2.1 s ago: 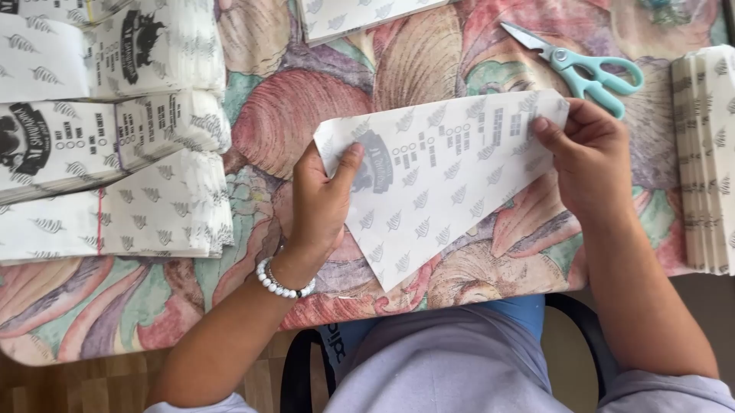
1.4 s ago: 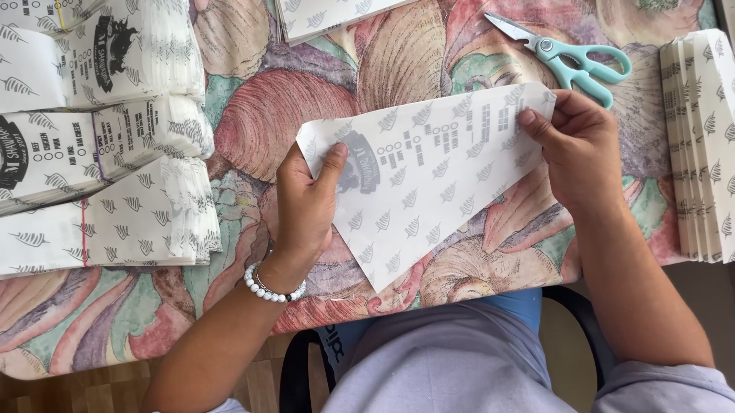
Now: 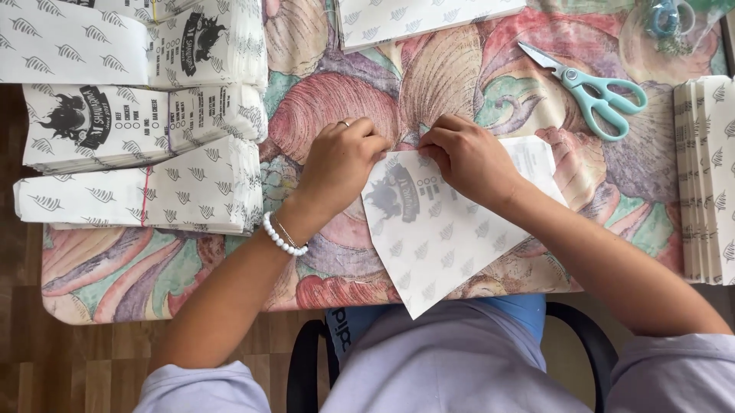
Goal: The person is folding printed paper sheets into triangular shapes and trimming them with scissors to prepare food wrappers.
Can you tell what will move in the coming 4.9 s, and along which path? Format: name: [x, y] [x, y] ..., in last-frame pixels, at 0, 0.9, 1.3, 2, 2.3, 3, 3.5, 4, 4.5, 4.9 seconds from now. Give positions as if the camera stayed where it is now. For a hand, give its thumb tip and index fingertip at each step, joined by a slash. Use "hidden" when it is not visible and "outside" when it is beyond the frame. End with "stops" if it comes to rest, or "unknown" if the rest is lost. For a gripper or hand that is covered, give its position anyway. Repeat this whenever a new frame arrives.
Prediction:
left hand: [383, 153]/[383, 151] [372, 160]/[374, 164] [376, 163]/[373, 170] [392, 188]/[409, 167] [386, 193]/[405, 154] [386, 201]/[417, 162] [391, 192]/[425, 158] [398, 190]/[429, 155] [395, 192]/[416, 156] [400, 190]/[420, 158]
right hand: [425, 149]/[426, 148] [430, 154]/[428, 161] [424, 165]/[413, 165] [441, 157]/[426, 167] [522, 136]/[481, 144] [514, 164]/[472, 158] [510, 161]/[485, 155] [533, 158]/[538, 165] [457, 167]/[456, 171] [495, 158]/[490, 157]

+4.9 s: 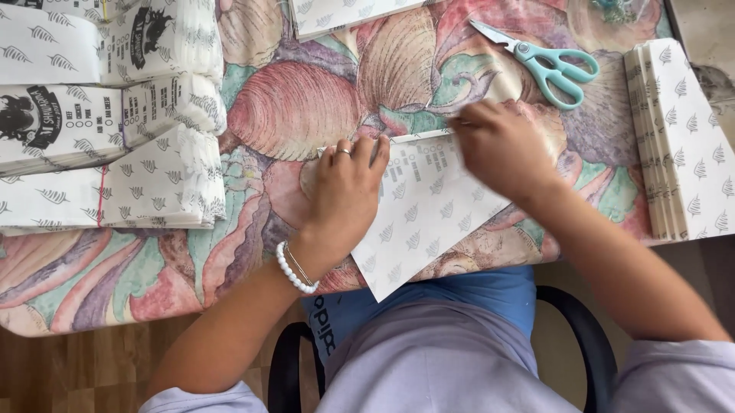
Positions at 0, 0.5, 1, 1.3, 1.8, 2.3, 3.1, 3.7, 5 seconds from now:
fern-printed paper wrapper: [419, 201] [420, 198] [417, 199] [417, 196] [473, 153] [419, 90] [444, 181] [469, 186] [468, 184]
left hand: [367, 174]/[385, 139] [355, 175]/[369, 145] [357, 175]/[377, 148] [437, 158]/[418, 133] [451, 122]/[438, 111] [358, 133]/[360, 102] [361, 175]/[361, 162] [371, 228]/[384, 217] [374, 240]/[385, 233]
right hand: [460, 135]/[456, 136] [486, 140]/[478, 137] [493, 140]/[484, 138] [495, 135]/[486, 130] [562, 111]/[594, 31] [456, 114]/[458, 83] [421, 144]/[407, 112] [408, 256]/[401, 242] [442, 223]/[432, 226]

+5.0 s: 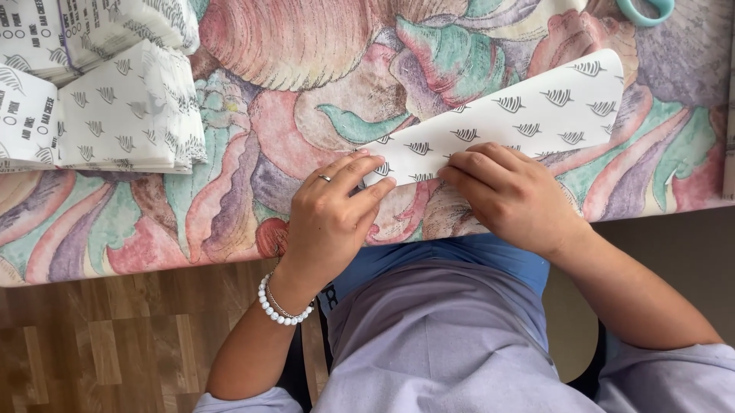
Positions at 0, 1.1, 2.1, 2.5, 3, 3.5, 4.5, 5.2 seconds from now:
fern-printed paper wrapper: [500, 124] [498, 125] [497, 121] [477, 128] [491, 122] [489, 120] [487, 123] [466, 140]
left hand: [379, 190]/[392, 183] [378, 188]/[389, 180] [381, 201]/[410, 159] [367, 198]/[434, 172] [384, 190]/[428, 173] [378, 186]/[423, 172] [380, 192]/[450, 166] [458, 143]/[441, 150]
right hand: [463, 173]/[449, 176] [518, 162]/[507, 165] [447, 142]/[412, 117] [574, 72]/[540, 68] [532, 158]/[506, 156] [582, 152]/[537, 150] [562, 151]/[524, 155] [477, 140]/[510, 130]

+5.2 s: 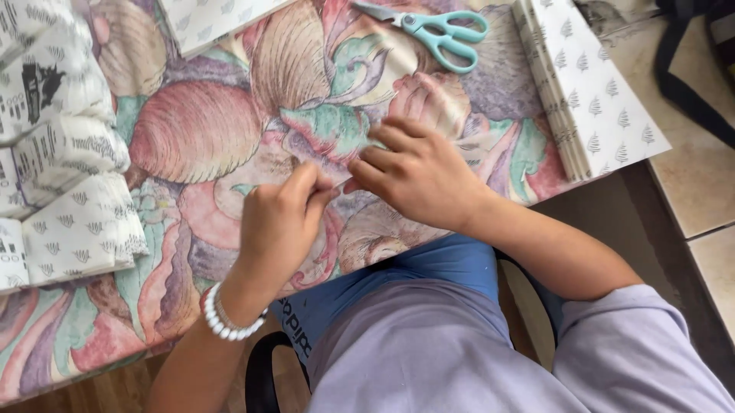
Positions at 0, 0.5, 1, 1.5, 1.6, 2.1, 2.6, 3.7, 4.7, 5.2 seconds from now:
fern-printed paper wrapper: [347, 184] [433, 197] [637, 91] [547, 58] stops
bunch of printed paper sheets: hidden hidden hidden outside outside outside outside outside outside [224, 36]
left hand: [336, 188]/[322, 197] [390, 206]/[390, 193] [230, 24]/[248, 41] [211, 25]/[220, 21] [201, 22]/[209, 27] [210, 43]/[190, 18] [201, 19]/[187, 2] [223, 38]/[217, 25] outside [157, 21]/[150, 35]
right hand: [342, 184]/[366, 171] [431, 216]/[430, 156] [656, 46]/[668, 72] [275, 20]/outside [239, 22]/outside outside [230, 10]/outside outside [218, 2]/outside outside

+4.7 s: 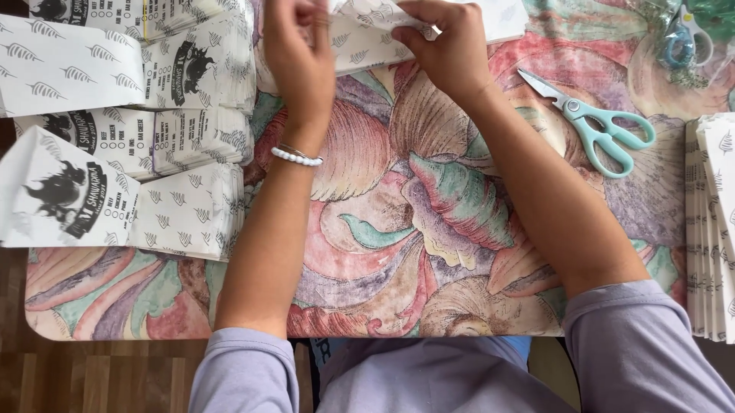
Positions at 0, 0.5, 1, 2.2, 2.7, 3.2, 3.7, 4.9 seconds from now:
light teal scissors: [583, 116] [583, 116] [583, 116] [583, 116] [583, 116] [583, 116] [583, 116] [643, 156]
bunch of printed paper sheets: [373, 17] [381, 64] [329, 91] [462, 263] [463, 287] [481, 271] [480, 279] [474, 290]
left hand: [326, 4]/outside [327, 35]/[317, 47] [232, 89]/[226, 58] [368, 230]/[362, 218] [421, 232]/[419, 187] [483, 210]/[471, 158] [487, 194]/[479, 186] [490, 207]/[486, 194]
right hand: [392, 33]/[394, 17] [396, 16]/outside [447, 80]/outside [602, 277]/[631, 190] [520, 227]/[539, 197] [536, 219]/[545, 204] [555, 205]/[565, 203] [692, 205]/[653, 148]

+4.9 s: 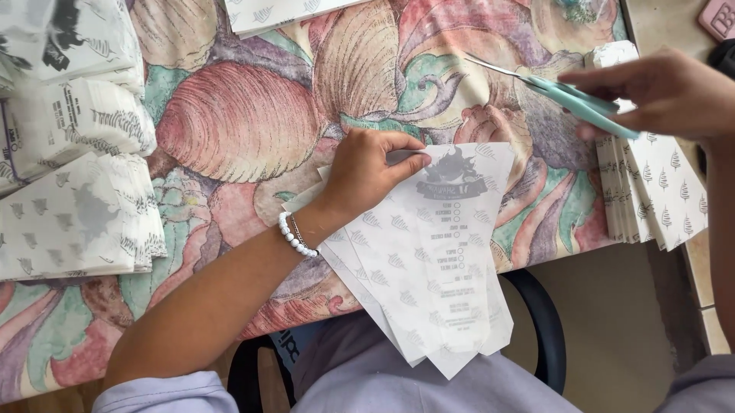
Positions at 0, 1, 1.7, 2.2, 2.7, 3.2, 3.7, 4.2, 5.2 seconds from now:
light teal scissors: [555, 89] [518, 157] [513, 158] [512, 160] [514, 158] [516, 158] [518, 158] [529, 148] [486, 80]
bunch of printed paper sheets: [427, 247] [428, 250] [427, 253] [426, 254] [425, 254] [424, 255] [423, 256] [424, 256] [429, 262]
left hand: [429, 160]/[423, 148] [436, 173]/[430, 155] [436, 174]/[428, 162] [437, 175]/[428, 163] [436, 174]/[427, 164] [436, 175]/[428, 164] [436, 175]/[429, 164] [437, 176]/[429, 163] [439, 176]/[421, 104]
right hand: [599, 129]/[562, 82] [568, 161]/[524, 152] [565, 164]/[516, 157] [560, 166]/[515, 157] [558, 164]/[524, 157] [558, 159]/[521, 154] [563, 161]/[524, 155] [573, 165]/[531, 143] [432, 168]/[423, 140]

